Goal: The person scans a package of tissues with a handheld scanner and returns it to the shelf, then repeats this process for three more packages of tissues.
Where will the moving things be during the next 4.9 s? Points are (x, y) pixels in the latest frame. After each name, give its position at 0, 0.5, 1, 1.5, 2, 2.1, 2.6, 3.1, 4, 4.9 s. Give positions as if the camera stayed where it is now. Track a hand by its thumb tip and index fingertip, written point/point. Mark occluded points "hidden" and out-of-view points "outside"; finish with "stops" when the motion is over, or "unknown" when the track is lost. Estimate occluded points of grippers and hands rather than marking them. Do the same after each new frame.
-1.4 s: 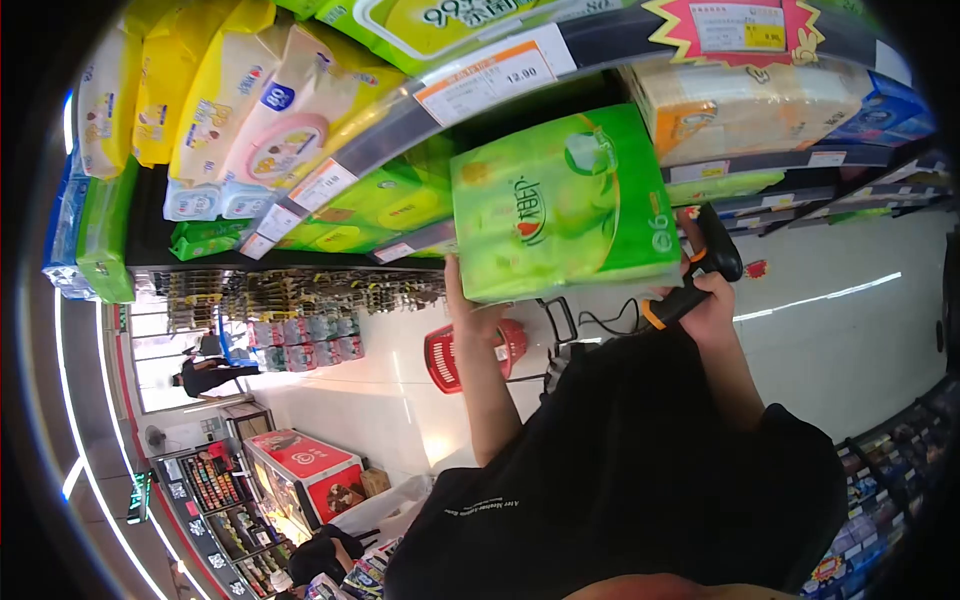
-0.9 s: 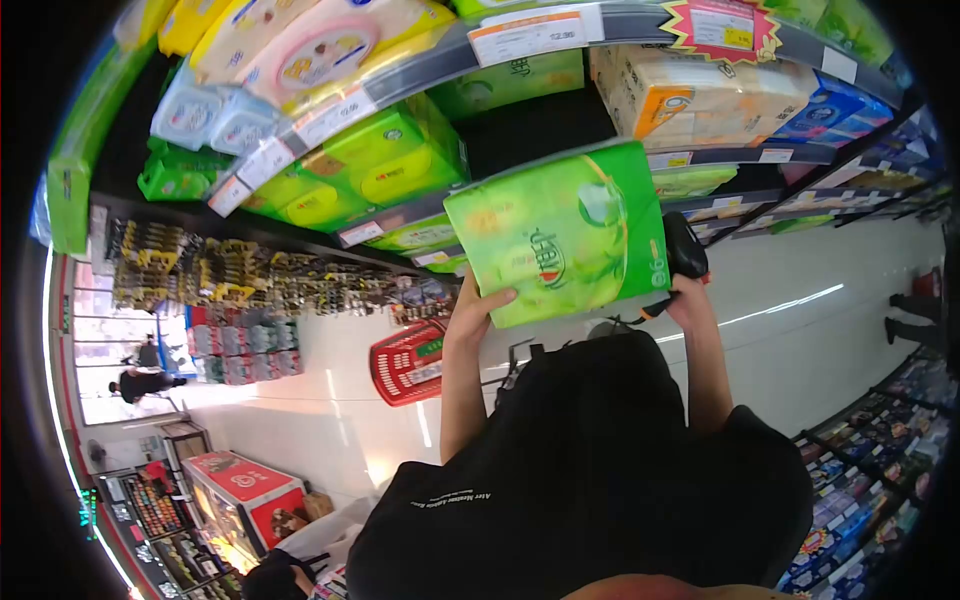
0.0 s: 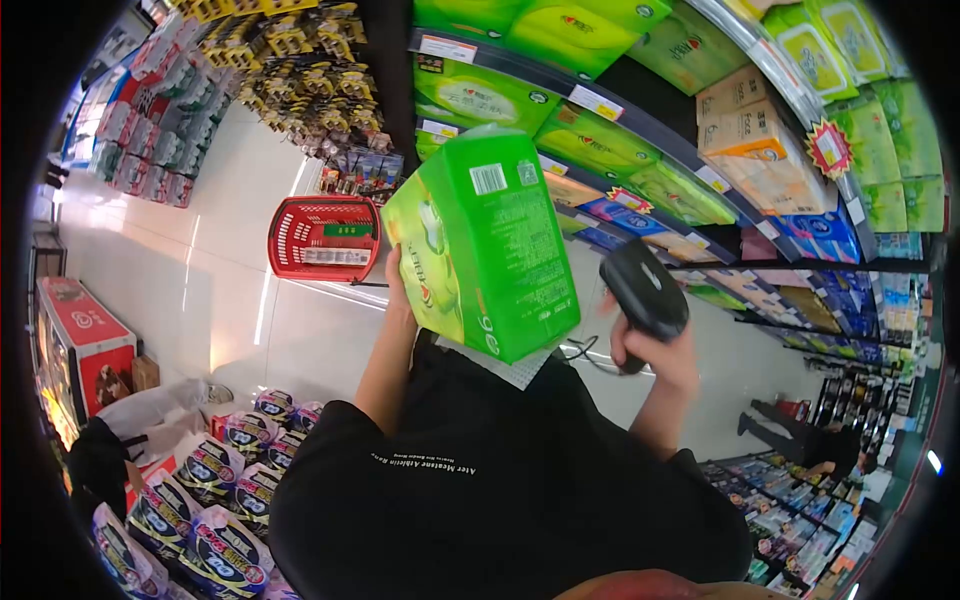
green tissue multipack: (480, 247) (470, 291) (518, 238) (618, 147) (621, 143) (608, 136) (621, 136) (647, 103) (671, 89) (698, 97)
black handheld barcode scanner: (643, 295) (604, 308) (635, 262) (724, 222) (727, 215) (728, 204) (734, 185) (756, 187) (729, 214) (700, 280)
left hand: (394, 245)/(432, 228) (376, 263)/(407, 246) (452, 220)/(464, 212) (606, 129)/(599, 91) (613, 119)/(603, 82) (601, 111)/(580, 77) (618, 76)/(591, 80) (652, 87)/(639, 61) (712, 95)/(720, 55) (719, 92)/(738, 76)
right hand: (625, 343)/(622, 280) (611, 367)/(575, 294) (610, 280)/(624, 247) (692, 227)/(704, 201) (702, 220)/(707, 193) (707, 214)/(713, 188) (728, 184)/(720, 176) (752, 202)/(739, 169) (716, 223)/(718, 196) (676, 289)/(684, 267)

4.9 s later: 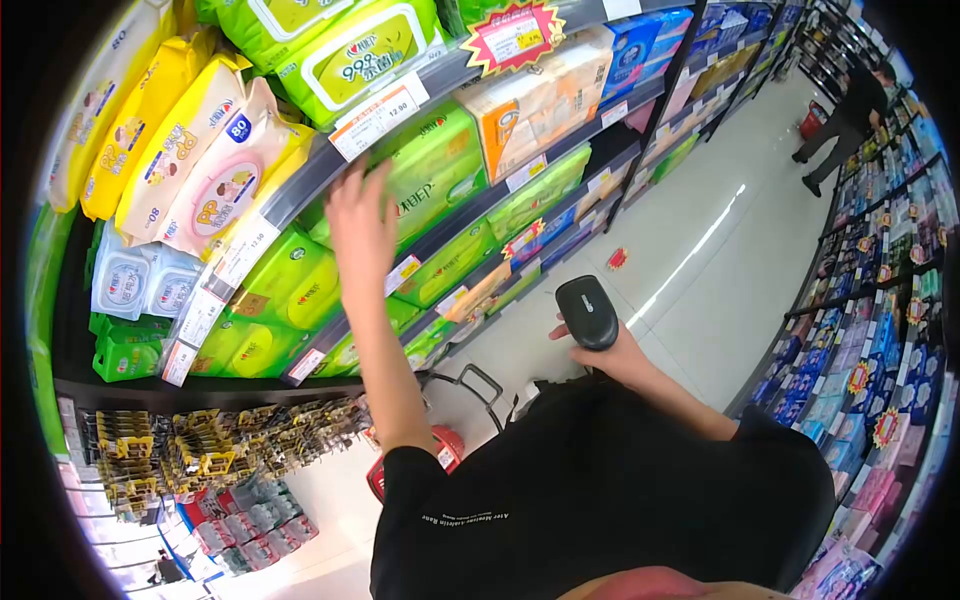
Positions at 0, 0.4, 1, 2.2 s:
green tissue multipack: (420, 172) (388, 196) stops
black handheld barcode scanner: (586, 313) (584, 278) (652, 164) (650, 172)
orange and cream tissue multipack: (540, 105) (540, 105) (546, 94) (572, 227)
left hand: (398, 197)/(384, 162) (506, 193)/(508, 164) (567, 121)/(550, 79) (575, 253)/(550, 249)
right hand: (576, 352)/(565, 324) (580, 319)/(568, 299) (648, 195)/(632, 168) (658, 194)/(639, 182)

